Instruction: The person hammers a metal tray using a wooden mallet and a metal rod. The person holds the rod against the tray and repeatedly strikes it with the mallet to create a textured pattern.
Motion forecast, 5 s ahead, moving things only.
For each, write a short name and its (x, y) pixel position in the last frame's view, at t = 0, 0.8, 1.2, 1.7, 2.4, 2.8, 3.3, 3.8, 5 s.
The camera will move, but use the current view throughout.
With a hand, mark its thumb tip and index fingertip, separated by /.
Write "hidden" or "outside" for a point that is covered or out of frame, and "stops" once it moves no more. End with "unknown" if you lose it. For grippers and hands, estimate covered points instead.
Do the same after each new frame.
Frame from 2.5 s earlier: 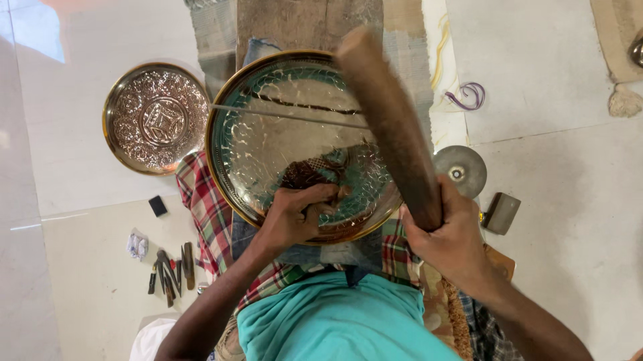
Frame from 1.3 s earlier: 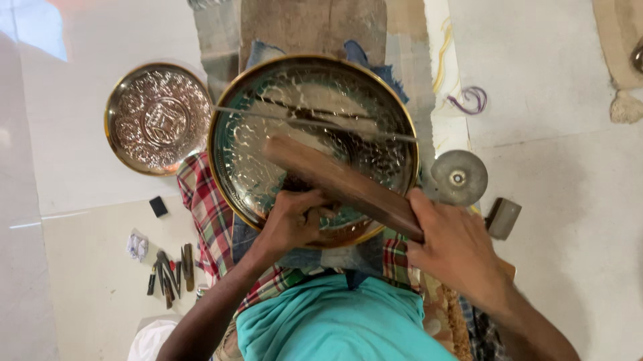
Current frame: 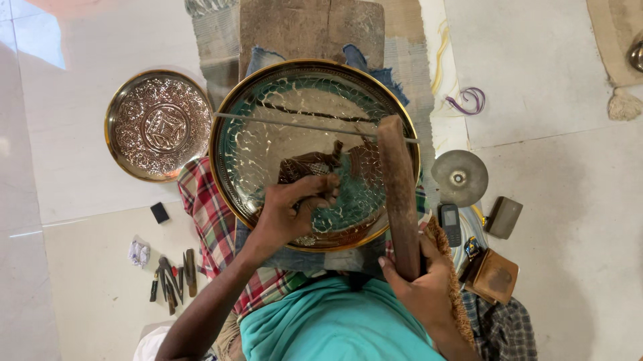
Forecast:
wooden mallet stick: (400, 196) (340, 170) (321, 151) (325, 146) (325, 170) (330, 176) (349, 176) (310, 164) (315, 153)
small metal punch rod: (334, 186) (325, 195) (323, 191) (325, 192) (324, 199) (324, 199) (321, 186) (318, 195) (323, 187)
left hand: (317, 196)/(333, 178) (295, 206)/(319, 185) (294, 201)/(318, 185) (300, 217)/(317, 186) (299, 219)/(321, 184) (299, 220)/(323, 184) (304, 194)/(322, 179) (298, 196)/(318, 185) (298, 199)/(318, 177)
right hand: (383, 260)/(394, 245) (371, 242)/(386, 206) (382, 226)/(386, 199) (381, 232)/(387, 202) (380, 235)/(387, 205) (381, 236)/(387, 204) (366, 244)/(382, 212) (388, 225)/(391, 189) (373, 212)/(379, 178)

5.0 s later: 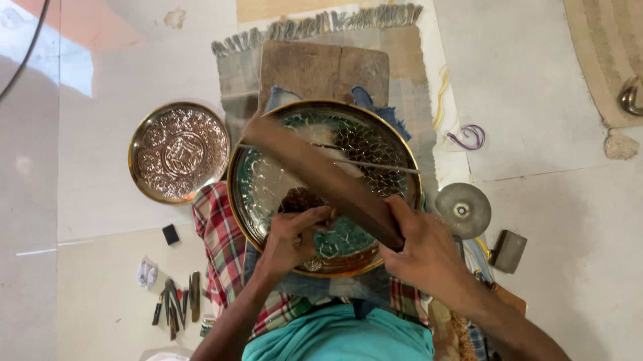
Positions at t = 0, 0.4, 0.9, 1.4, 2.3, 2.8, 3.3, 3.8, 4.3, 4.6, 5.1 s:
wooden mallet stick: (327, 183) (327, 194) (341, 186) (348, 198) (491, 147) (474, 221) (358, 225) (346, 172) (328, 209) (323, 221) (319, 227)
small metal punch rod: (333, 216) (334, 215) (336, 215) (335, 214) (189, 240) (333, 226) (334, 244) (332, 242) (321, 247) (315, 248) (319, 254)
large brass tray: (323, 189) (323, 189) (323, 189) (323, 189) (340, 175) (341, 180) (336, 185) stops
left hand: (308, 226)/(328, 206) (310, 229)/(333, 205) (311, 229)/(337, 207) (313, 232)/(336, 203) (210, 234)/(191, 227) (329, 246)/(332, 230) (317, 258)/(332, 239) (316, 262)/(327, 243) (316, 263)/(320, 244) (312, 264)/(313, 241) (312, 263)/(314, 247)
right hand: (380, 241)/(387, 208) (387, 253)/(394, 218) (385, 255)/(397, 228) (392, 259)/(402, 232) (430, 217)/(448, 203) (418, 263)/(437, 249) (396, 290)/(412, 253) (402, 266)/(395, 235) (386, 266)/(378, 241) (401, 267)/(383, 233) (411, 262)/(398, 230)

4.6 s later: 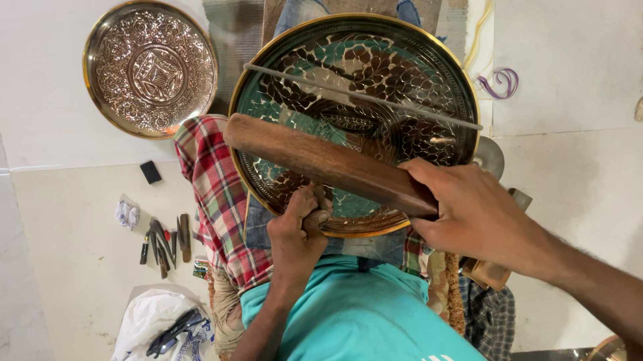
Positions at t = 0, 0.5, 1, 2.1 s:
wooden mallet stick: (334, 166) (328, 173) (334, 164) (324, 141)
small metal punch rod: (320, 195) (323, 201) (322, 194) (336, 193)
left hand: (315, 211)/(318, 187) (315, 210)/(319, 194) (318, 212)/(321, 196) (319, 211)/(332, 188)
right hand: (418, 222)/(400, 184) (429, 217)/(418, 182) (426, 225)/(417, 184) (405, 216)/(410, 188)

